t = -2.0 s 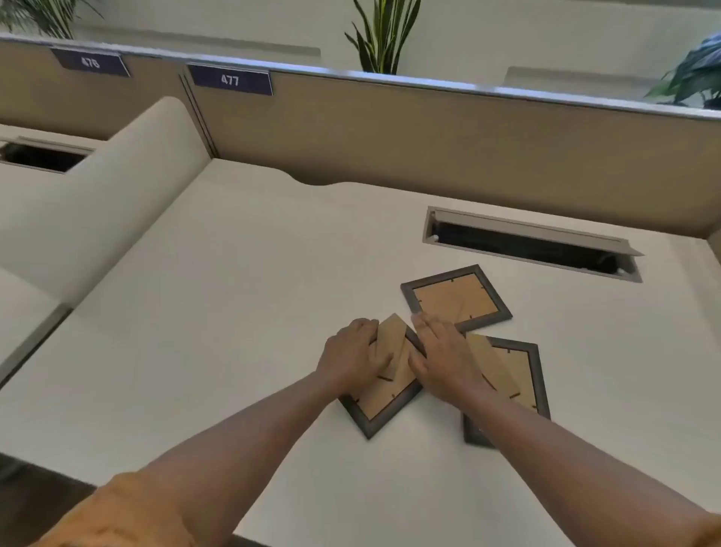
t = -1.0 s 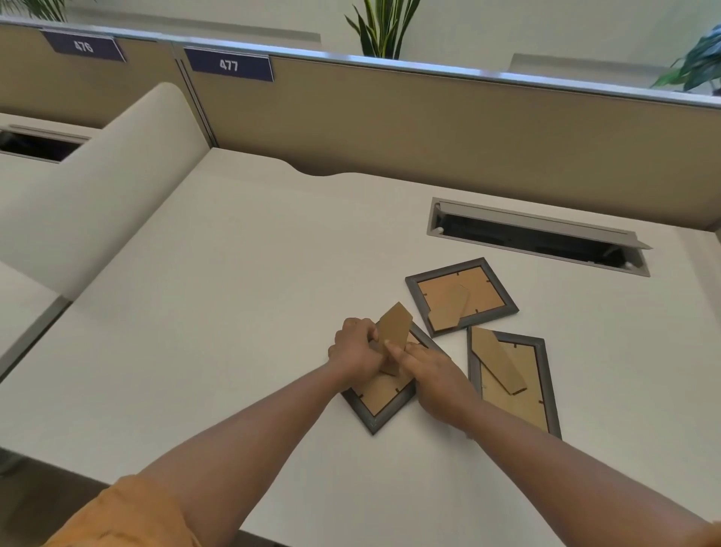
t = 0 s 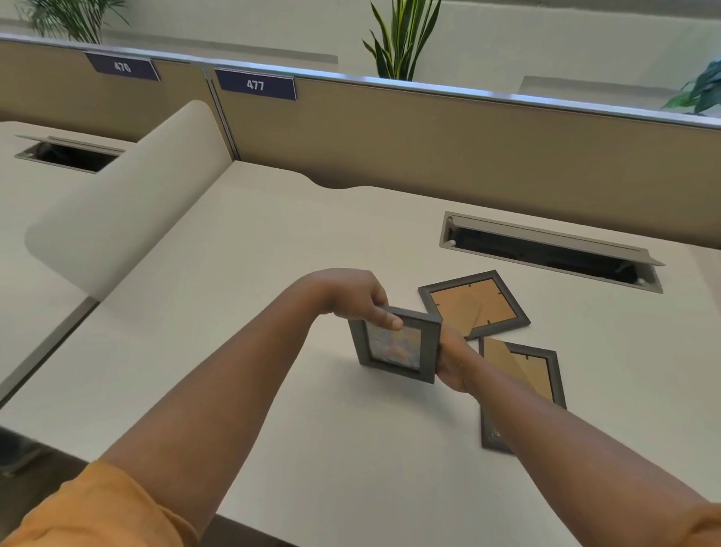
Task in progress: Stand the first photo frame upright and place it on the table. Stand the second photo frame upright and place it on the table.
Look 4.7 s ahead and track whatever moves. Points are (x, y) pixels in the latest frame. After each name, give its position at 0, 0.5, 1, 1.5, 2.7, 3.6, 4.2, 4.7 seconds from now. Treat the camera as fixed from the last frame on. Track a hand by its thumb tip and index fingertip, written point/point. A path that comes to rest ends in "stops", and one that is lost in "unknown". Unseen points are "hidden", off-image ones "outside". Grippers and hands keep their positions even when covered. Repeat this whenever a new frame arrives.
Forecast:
black photo frame with flower picture: (394, 344) (364, 325) (346, 322) stops
brown photo frame with birthday picture: (473, 306) (473, 306) (473, 306) (473, 306) (481, 295) (507, 292) (494, 296) (464, 322)
left hand: (403, 323)/(376, 323) (373, 286)/(372, 286) (353, 278)/(344, 288) (392, 259)/(381, 262) (464, 327)/(467, 319) (456, 295)/(460, 298) (457, 307)/(451, 294) (477, 265)/(472, 272)
right hand: (411, 317)/(395, 326) (399, 305)/(377, 311) (383, 305)/(363, 311) (422, 312)/(411, 316) (482, 309)/(477, 315) (516, 289)/(500, 287) (498, 317)/(496, 301) (465, 349)/(464, 320)

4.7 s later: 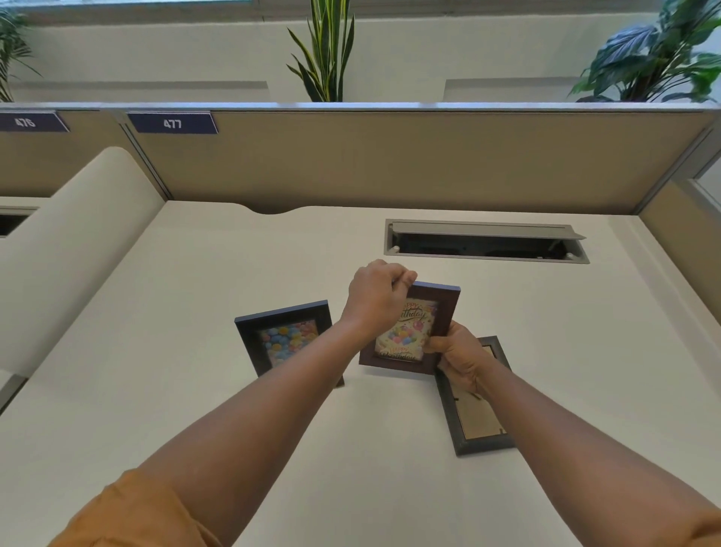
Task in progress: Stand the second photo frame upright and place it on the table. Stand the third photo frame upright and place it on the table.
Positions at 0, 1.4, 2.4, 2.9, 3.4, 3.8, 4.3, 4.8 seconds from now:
brown photo frame with donut picture: (478, 397) (478, 397) (492, 393) (500, 381) (511, 356) (510, 357) (509, 354) (499, 342)
left hand: (408, 272)/(406, 278) (477, 340)/(479, 336) (478, 368)/(481, 366) (487, 348)/(480, 340) (558, 302)/(509, 322) (494, 307)/(498, 312) (486, 321)/(501, 307) (472, 302)/(469, 273)
right hand: (416, 353)/(411, 324) (477, 353)/(500, 325) (524, 404)/(514, 372) (523, 402)/(511, 352) (520, 372)/(517, 349) (518, 372)/(517, 351) (519, 366)/(517, 346) (523, 322)/(548, 293)

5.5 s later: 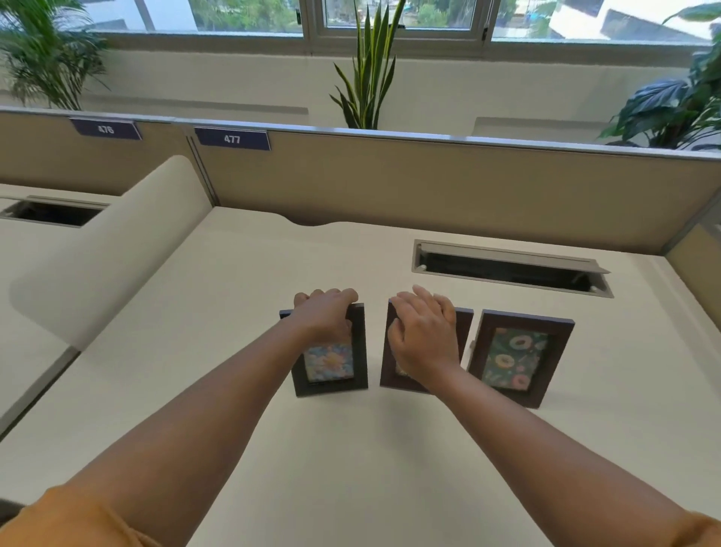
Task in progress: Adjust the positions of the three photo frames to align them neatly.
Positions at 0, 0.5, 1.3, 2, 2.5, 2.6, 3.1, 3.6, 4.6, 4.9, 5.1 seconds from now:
black photo frame with flower picture: (328, 353) (309, 348) (288, 298) (249, 246) (245, 250) stops
brown photo frame with birthday picture: (424, 347) (427, 348) (427, 348) (427, 348) (427, 348) (427, 348) (427, 348) (427, 348) (427, 348) (427, 348) (439, 360)
left hand: (346, 323)/(352, 305) (314, 321)/(326, 309) (237, 249)/(259, 264) (214, 245)/(241, 243) (211, 250)/(238, 248) (210, 250)/(237, 249) (208, 247)/(235, 246) (209, 246)/(235, 243) (367, 288)/(379, 284) (414, 295)/(421, 311) (431, 310)/(429, 327)
right hand: (397, 321)/(393, 303) (350, 338)/(344, 299) (315, 305)/(312, 292) (274, 257)/(267, 248) (264, 260)/(258, 249) (263, 261)/(258, 249) (261, 258)/(256, 246) (261, 259)/(258, 247) (371, 280)/(359, 287) (420, 281)/(408, 283) (437, 286)/(426, 287)

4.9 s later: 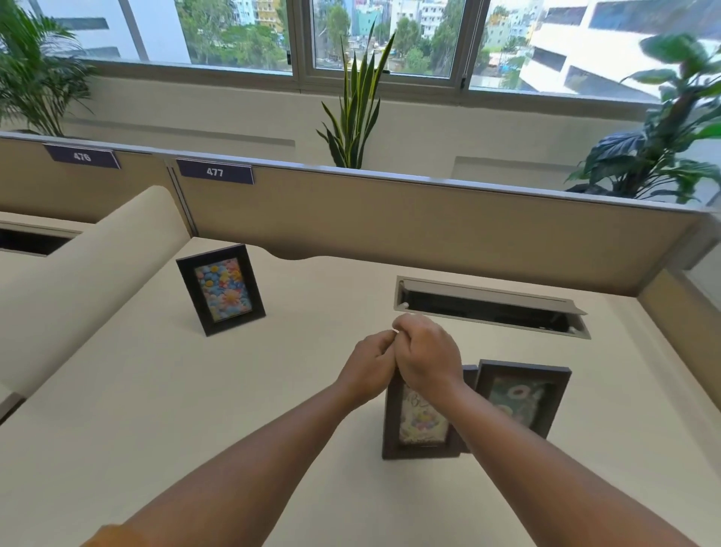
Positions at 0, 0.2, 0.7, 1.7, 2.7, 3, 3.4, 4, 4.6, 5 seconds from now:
brown photo frame with birthday picture: (426, 414) (426, 415) (412, 391) (364, 352) (305, 276) (299, 276) (295, 275) stops
left hand: (401, 343)/(408, 360) (418, 360)/(416, 378) (405, 344)/(399, 353) (354, 303)/(350, 316) (272, 250)/(287, 231) (266, 249)/(281, 231) (263, 248)/(278, 228) (290, 270)/(300, 248) (447, 347)/(456, 344) (499, 369)/(501, 353)
right hand: (407, 329)/(395, 329) (425, 335)/(413, 334) (440, 355)/(443, 316) (380, 356)/(375, 342) (315, 275)/(313, 269) (308, 274)/(307, 268) (302, 273)/(303, 267) (323, 289)/(333, 271) (463, 353)/(458, 330) (540, 362)/(552, 339)

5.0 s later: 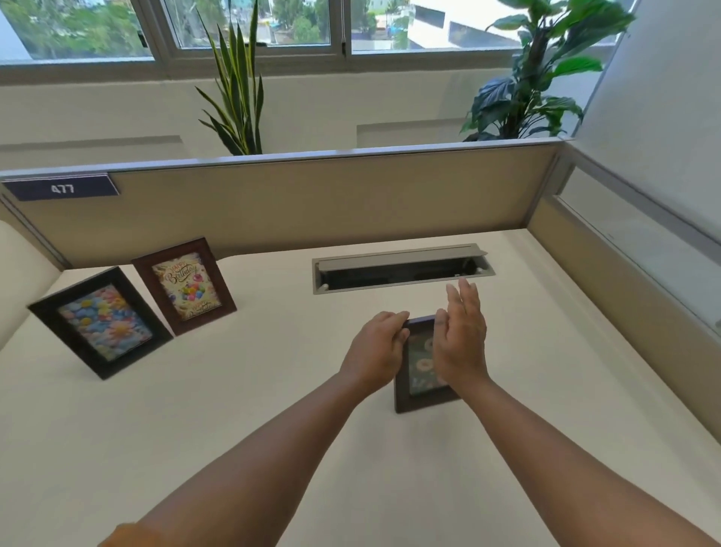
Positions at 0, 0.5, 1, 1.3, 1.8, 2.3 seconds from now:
brown photo frame with donut picture: (431, 362) (410, 353) (322, 325) (277, 294) (257, 258) (255, 257)
left hand: (407, 328)/(407, 312) (379, 317)/(387, 310) (287, 293)/(299, 285) (241, 270)/(250, 261) (214, 246)/(226, 232) (214, 246)/(224, 232)
right hand: (442, 311)/(449, 287) (432, 334)/(429, 317) (346, 319)/(342, 316) (303, 302)/(296, 292) (278, 268)/(275, 262) (275, 266)/(273, 260)

